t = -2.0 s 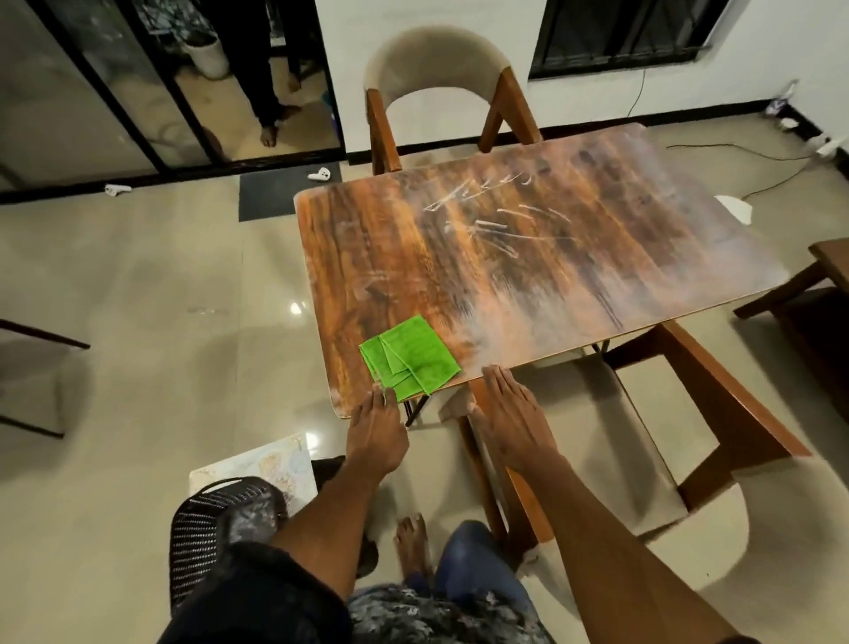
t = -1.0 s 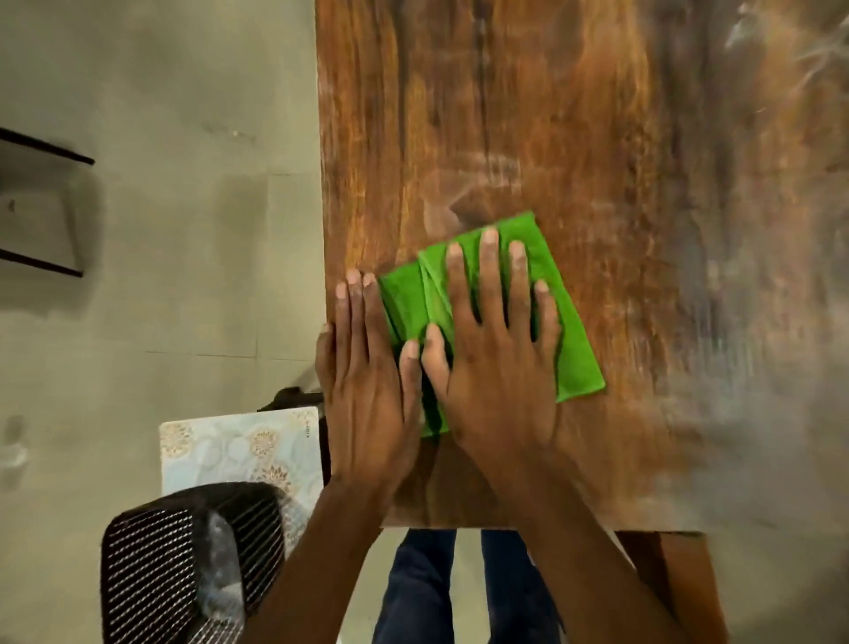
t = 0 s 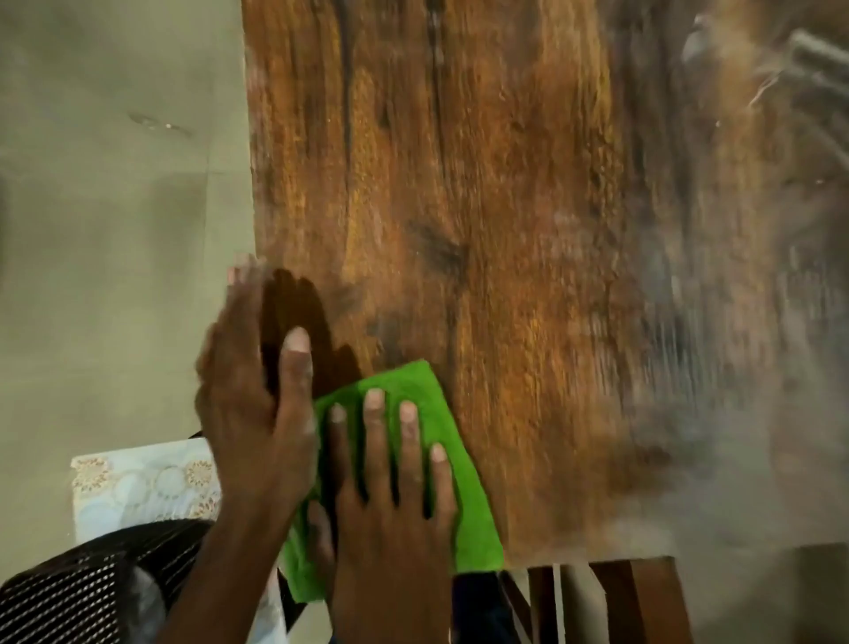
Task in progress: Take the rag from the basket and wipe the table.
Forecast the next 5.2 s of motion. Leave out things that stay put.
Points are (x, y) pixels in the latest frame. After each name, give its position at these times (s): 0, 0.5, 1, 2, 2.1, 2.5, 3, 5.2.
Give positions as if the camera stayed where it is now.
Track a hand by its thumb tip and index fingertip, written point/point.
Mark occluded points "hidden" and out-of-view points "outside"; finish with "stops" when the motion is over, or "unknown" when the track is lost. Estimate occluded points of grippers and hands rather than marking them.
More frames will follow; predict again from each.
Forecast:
green folded rag: (391, 481) (651, 468) (615, 283) (636, 368) (656, 448) (751, 252) (651, 488) (772, 508)
left hand: (285, 334)/(247, 270) (522, 394)/(508, 318) (525, 381)/(509, 313) (531, 387)/(510, 313) (532, 388)/(514, 312) (529, 384)/(512, 311) (529, 386)/(514, 311) (538, 388)/(529, 314)
right hand: (320, 500)/(352, 411) (632, 479)/(686, 410) (583, 287)/(619, 214) (611, 375)/(650, 301) (629, 455)/(668, 380) (724, 245)/(781, 178) (628, 495)/(673, 421) (793, 533)/(821, 463)

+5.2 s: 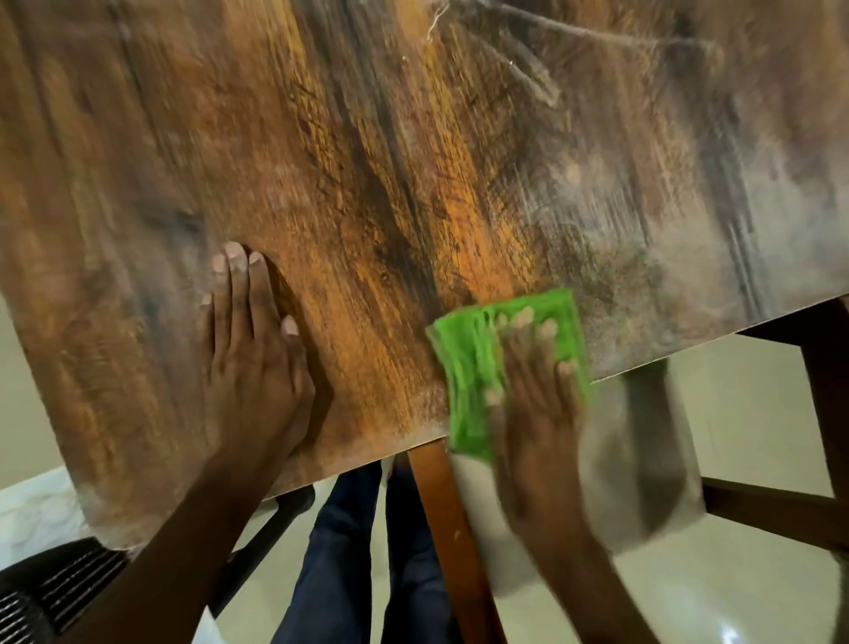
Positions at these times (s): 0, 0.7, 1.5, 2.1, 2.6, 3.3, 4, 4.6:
green folded rag: (509, 372) (521, 336) (484, 160) (482, 167) outside outside (545, 112) (577, 308)
left hand: (279, 320)/(247, 257) (381, 248)/(349, 180) (386, 170)/(338, 106) (385, 171)/(339, 103) (384, 176)/(343, 116) (383, 171)/(335, 104) (383, 165)/(335, 91) (383, 164)/(343, 97)
right hand: (506, 385)/(518, 325) (507, 347)/(519, 283) (445, 157)/(451, 85) (450, 182)/(454, 111) outside outside (521, 103)/(539, 35) (556, 314)/(567, 250)

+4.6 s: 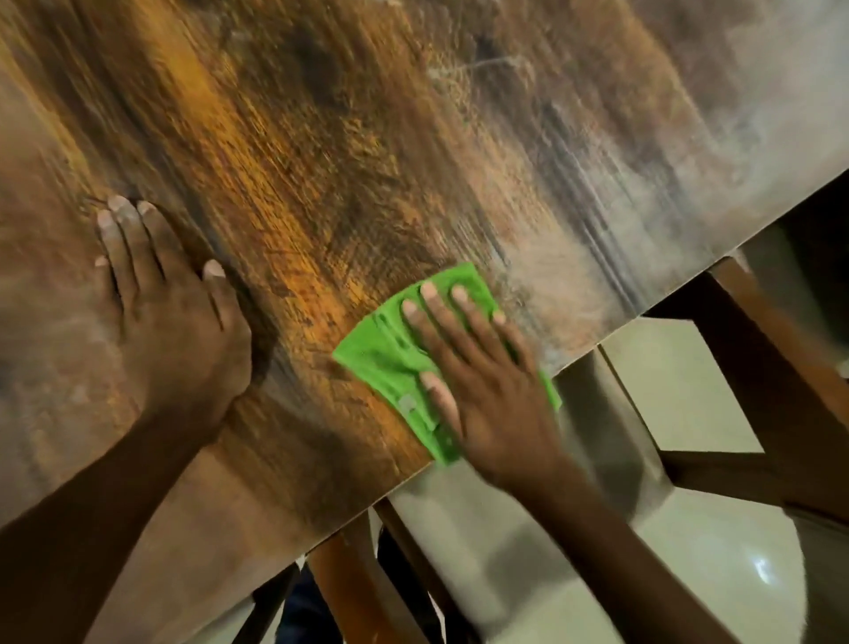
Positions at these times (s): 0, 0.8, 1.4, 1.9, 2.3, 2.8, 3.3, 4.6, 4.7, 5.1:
green folded rag: (444, 361) (418, 368) (251, 451) (583, 244) (425, 319) (640, 194) (479, 101) (492, 122) (584, 207) (691, 118)
left hand: (200, 262)/(130, 205) (202, 260)/(141, 207) (154, 282)/(117, 228) (380, 340)/(357, 265) (374, 331)/(333, 268) (462, 252)/(421, 189) (463, 252)/(424, 189) (450, 251)/(414, 190) (452, 253)/(418, 190) (458, 252)/(424, 185)
right hand: (425, 372)/(420, 304) (409, 378)/(400, 312) (190, 489)/(179, 413) (571, 262)/(586, 202) (371, 350)/(370, 276) (623, 196)/(640, 136) (457, 107)/(460, 35) (473, 129)/(467, 60) (567, 217)/(568, 147) (680, 110)/(701, 55)

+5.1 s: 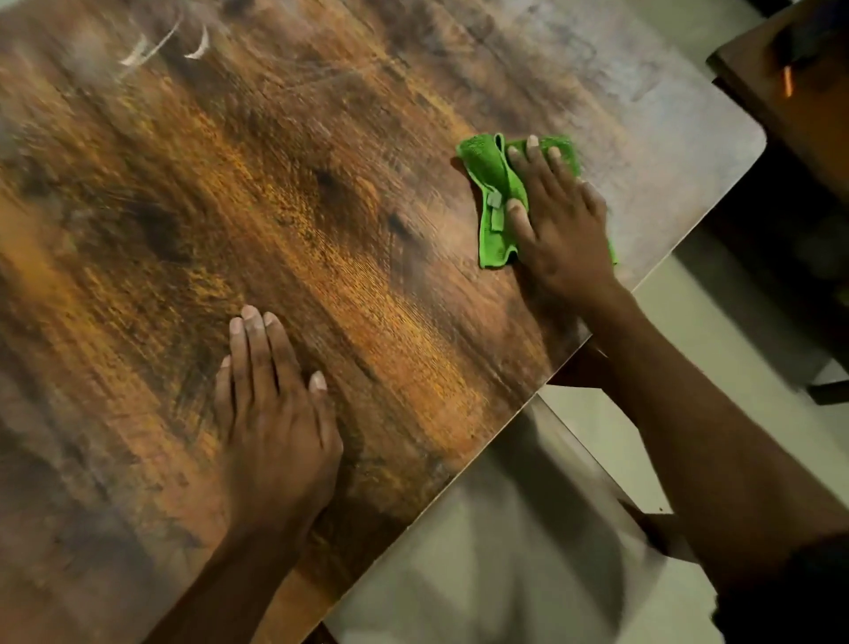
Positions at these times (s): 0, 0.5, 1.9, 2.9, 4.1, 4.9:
green folded rag: (531, 202) (511, 281) (545, 268) stops
left hand: (309, 380)/(263, 321) (309, 383)/(261, 325) (450, 369)/(414, 277) unknown
right hand: (513, 200)/(520, 149) (498, 279)/(521, 223) (737, 474)/(800, 384) unknown

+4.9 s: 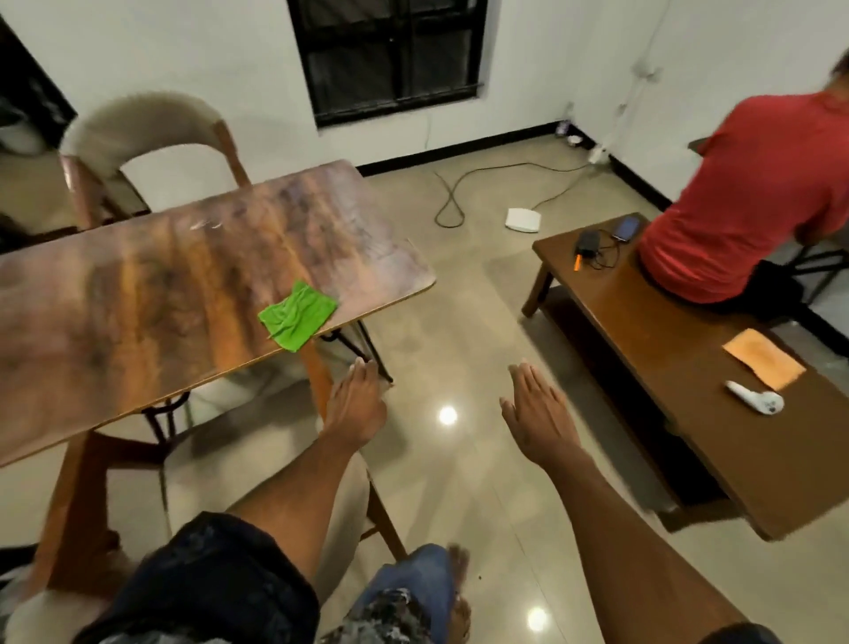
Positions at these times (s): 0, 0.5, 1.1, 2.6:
green folded rag: (297, 316) (297, 316) (297, 316) (315, 305)
left hand: (374, 396)/(365, 358) (358, 337)/(340, 313) (309, 292)/(286, 275) (248, 270)/(230, 262)
right hand: (504, 395)/(516, 363) (457, 304)/(458, 283) (371, 256)/(362, 238) (308, 312)/(304, 293)

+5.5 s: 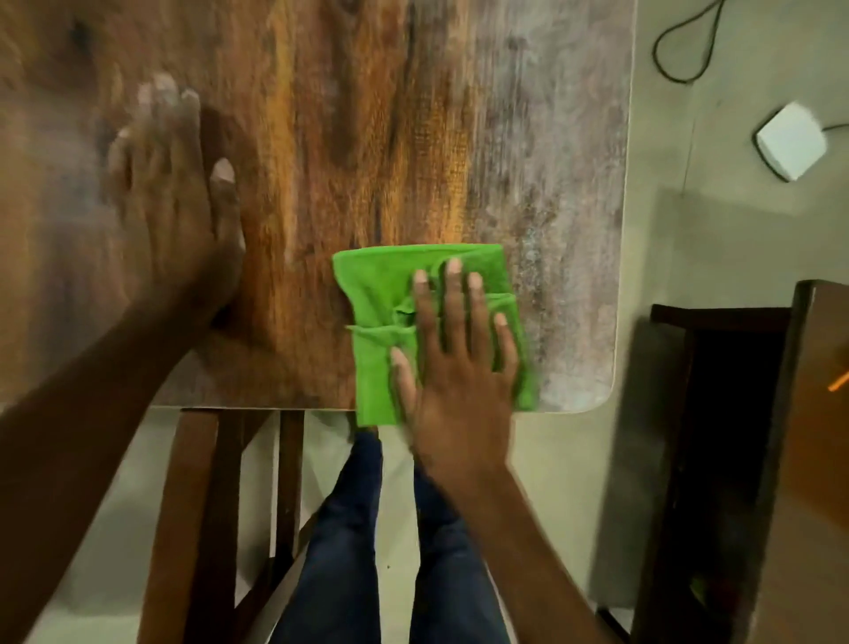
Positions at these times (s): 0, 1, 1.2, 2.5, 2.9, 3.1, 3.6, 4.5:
green folded rag: (435, 332) (408, 362) (518, 330) (503, 333) (513, 301) (528, 156) (516, 284) (438, 319)
left hand: (306, 198)/(285, 189) (389, 168)/(369, 103) (412, 180)/(389, 110) (401, 177)/(383, 111) (406, 176)/(383, 107) (407, 176)/(375, 110) (404, 178)/(375, 106) (215, 304)/(153, 256)
right hand: (388, 350)/(422, 280) (365, 402)/(384, 327) (475, 355)/(499, 280) (464, 356)/(507, 294) (474, 326)/(511, 260) (492, 178)/(526, 106) (478, 306)/(503, 239) (410, 364)/(383, 295)

